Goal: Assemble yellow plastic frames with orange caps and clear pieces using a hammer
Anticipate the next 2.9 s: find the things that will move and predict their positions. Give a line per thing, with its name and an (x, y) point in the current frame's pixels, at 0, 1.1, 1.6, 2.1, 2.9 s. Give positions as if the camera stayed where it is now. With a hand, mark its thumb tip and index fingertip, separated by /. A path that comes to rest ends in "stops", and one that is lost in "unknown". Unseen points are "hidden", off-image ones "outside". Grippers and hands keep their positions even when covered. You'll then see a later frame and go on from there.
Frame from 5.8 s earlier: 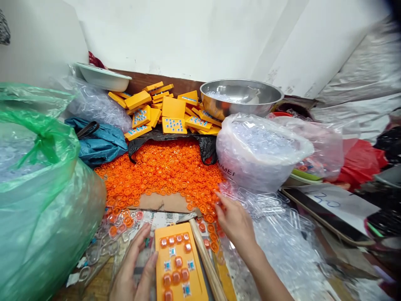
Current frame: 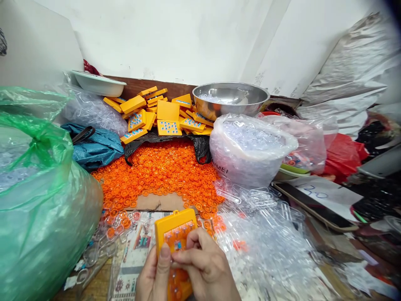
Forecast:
yellow plastic frame with orange caps: (179, 255) (151, 263) (166, 254) (169, 261) (172, 266)
left hand: (167, 242)/(174, 237) (137, 252)/(151, 238) (156, 233)/(155, 225) (162, 237)/(165, 233) (159, 237)/(166, 233)
right hand: (183, 251)/(170, 261) outside (238, 136)/(241, 133) (244, 130)/(247, 128) (220, 214)/(208, 205)

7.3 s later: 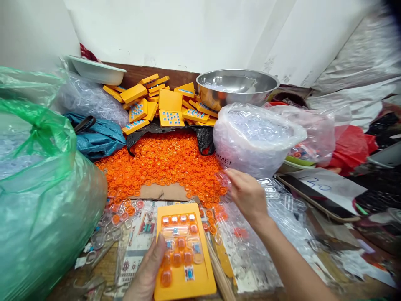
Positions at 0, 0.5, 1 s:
clear plastic piece: (224, 178) (189, 271) (185, 275)
left hand: (164, 232)/(175, 224) (196, 277)/(177, 237) (195, 273)/(176, 238)
right hand: (226, 175)/(224, 174) (197, 273)/(196, 272) (195, 267)/(196, 233)

